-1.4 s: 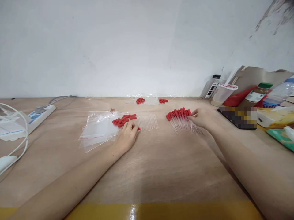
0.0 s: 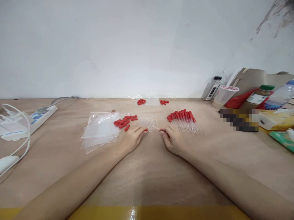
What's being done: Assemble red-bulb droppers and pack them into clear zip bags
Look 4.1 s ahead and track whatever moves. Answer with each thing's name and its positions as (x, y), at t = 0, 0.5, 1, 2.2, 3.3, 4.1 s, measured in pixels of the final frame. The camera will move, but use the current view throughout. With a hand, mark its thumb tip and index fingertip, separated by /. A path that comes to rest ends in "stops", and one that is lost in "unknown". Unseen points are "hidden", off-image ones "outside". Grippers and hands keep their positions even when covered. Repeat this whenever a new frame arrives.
red rubber bulb: (146, 130) (147, 135) (149, 139) (175, 116) hidden hidden
clear dropper tube: (158, 129) (154, 135) (155, 138) (179, 122) hidden hidden
red rubber bulb: hidden hidden hidden hidden (127, 124) (147, 133)
clear dropper tube: hidden hidden hidden hidden (157, 122) (159, 134)
left hand: (145, 132)/(148, 130) (147, 136)/(150, 134) (150, 140)/(151, 139) (136, 126)/(138, 123) (131, 125)/(128, 123) (148, 136)/(151, 133)
right hand: (163, 133)/(159, 134) (160, 136)/(156, 137) (159, 138)/(159, 141) (174, 121)/(175, 120) (158, 122)/(159, 118) (165, 136)/(160, 136)

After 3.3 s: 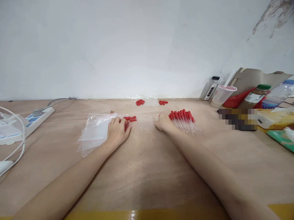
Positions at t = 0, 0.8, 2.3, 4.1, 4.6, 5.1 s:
red rubber bulb: (126, 125) (146, 134) (147, 143) hidden hidden hidden
clear dropper tube: (156, 122) (158, 135) (156, 142) hidden hidden hidden
red rubber bulb: hidden hidden hidden (127, 123) (138, 125) (143, 132)
left hand: (130, 126)/(126, 124) (147, 137)/(150, 134) (152, 145)/(151, 145) (128, 124)/(127, 123) (136, 127)/(141, 122) (148, 133)/(144, 131)
right hand: (157, 122)/(158, 118) (164, 137)/(159, 136) (160, 141)/(160, 145) (156, 121)/(158, 120) unknown

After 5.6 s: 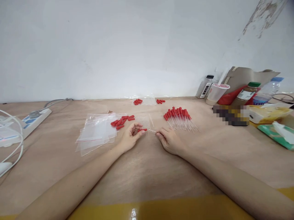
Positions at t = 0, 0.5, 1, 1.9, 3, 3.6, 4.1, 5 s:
red rubber bulb: (143, 130) (145, 131) (145, 137) (146, 140) (186, 111) hidden hidden hidden
clear dropper tube: (153, 131) (153, 133) (153, 137) (154, 141) (190, 120) hidden hidden hidden
red rubber bulb: hidden hidden hidden hidden hidden (122, 123) (137, 128) (146, 136)
clear dropper tube: hidden hidden hidden hidden hidden hidden (151, 121) (154, 135)
left hand: (145, 132)/(143, 128) (147, 134)/(149, 133) (148, 139)/(150, 139) (151, 143)/(152, 141) (127, 124)/(125, 121) (123, 125)/(122, 126) (139, 129)/(140, 129) (147, 137)/(150, 137)
right hand: (158, 134)/(156, 136) (158, 135)/(154, 135) (159, 137)/(156, 138) (156, 140)/(156, 145) (182, 115)/(186, 117) (165, 117)/(165, 118) (155, 120)/(153, 116) (159, 136)/(152, 134)

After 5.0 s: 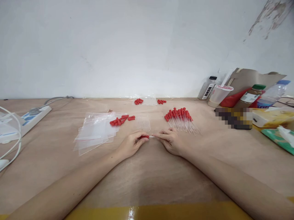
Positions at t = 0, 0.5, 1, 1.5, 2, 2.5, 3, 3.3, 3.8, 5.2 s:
red rubber bulb: (146, 137) (147, 142) (145, 142) (147, 138) (186, 107) (187, 114) hidden hidden hidden hidden
clear dropper tube: (153, 136) (155, 140) (154, 142) (153, 138) (189, 117) (191, 123) hidden hidden hidden hidden
pile of red rubber bulbs: (121, 120) (121, 120) (121, 120) (121, 120) (121, 120) (121, 120) (127, 120) (132, 120) (140, 123) (138, 123)
clear dropper tube: hidden hidden hidden hidden hidden hidden hidden hidden (153, 124) (155, 142)
left hand: (147, 138)/(150, 138) (148, 144)/(150, 143) (149, 145)/(149, 144) (148, 140)/(150, 137) (128, 124)/(125, 119) (127, 123)/(131, 124) (131, 122)/(127, 115) (137, 122)/(132, 115) (147, 125)/(144, 119) (147, 139)/(144, 140)
right hand: (159, 137)/(152, 135) (158, 140)/(158, 142) (156, 141)/(158, 146) (155, 138)/(156, 143) (187, 112)/(188, 113) (181, 116)/(184, 116) (178, 116)/(179, 117) (153, 123)/(154, 122) (155, 124)/(157, 122) (158, 144)/(160, 137)

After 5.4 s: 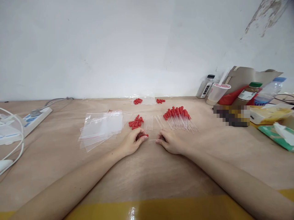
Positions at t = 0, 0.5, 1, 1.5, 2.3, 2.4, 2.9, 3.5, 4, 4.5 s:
red rubber bulb: (144, 136) (145, 136) (147, 141) (145, 141) (169, 113) (169, 114) hidden hidden hidden hidden
clear dropper tube: (154, 140) (153, 136) (153, 140) (152, 142) (173, 122) (172, 122) hidden hidden hidden hidden
red rubber bulb: hidden hidden hidden hidden hidden hidden (133, 126) (135, 125) (143, 132) (144, 139)
clear dropper tube: (158, 121) (158, 121) (158, 121) (158, 121) (158, 121) (158, 121) (159, 121) (159, 120) (152, 132) (152, 137)
left hand: (147, 135)/(146, 136) (148, 138)/(151, 138) (149, 142)/(151, 143) (150, 143)/(151, 143) (144, 133)/(140, 128) (147, 137)/(141, 128) (138, 127)/(135, 126) (137, 127)/(137, 124) (143, 134)/(146, 133) (145, 140)/(148, 140)
right hand: (157, 140)/(159, 140) (156, 138)/(157, 139) (156, 139)/(156, 141) (153, 140)/(154, 144) (165, 118)/(167, 119) (164, 118)/(167, 118) (163, 121)/(165, 122) (164, 122)/(162, 120) (159, 134)/(156, 135) (158, 137)/(155, 139)

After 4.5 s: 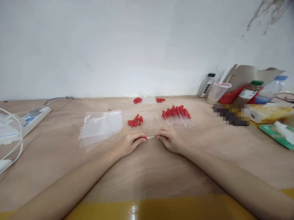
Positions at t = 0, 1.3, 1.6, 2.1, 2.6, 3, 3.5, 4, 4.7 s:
red rubber bulb: (144, 138) (173, 109) (172, 111) hidden hidden hidden hidden hidden hidden
clear dropper tube: (152, 137) (176, 119) (175, 120) hidden hidden hidden hidden hidden hidden
red rubber bulb: hidden hidden hidden (133, 123) (138, 124) (143, 123) (143, 126) (143, 126) (145, 133)
clear dropper tube: hidden hidden hidden hidden hidden (164, 119) (165, 123) (154, 127) (152, 133)
red-bulb dropper: hidden hidden (166, 120) (160, 120) stops
left hand: (145, 139)/(148, 140) (138, 128)/(137, 124) (137, 126)/(135, 124) (136, 124)/(136, 123) (137, 126)/(138, 124) (140, 127)/(144, 128) (141, 127)/(144, 124) (143, 129)/(144, 127) (146, 134)/(149, 135)
right hand: (158, 136)/(155, 138) (172, 114)/(173, 115) (169, 117)/(170, 117) (160, 119)/(162, 120) (157, 117)/(159, 119) (167, 120)/(165, 121) (166, 122)/(167, 127) (157, 130)/(155, 131) (156, 133)/(154, 135)

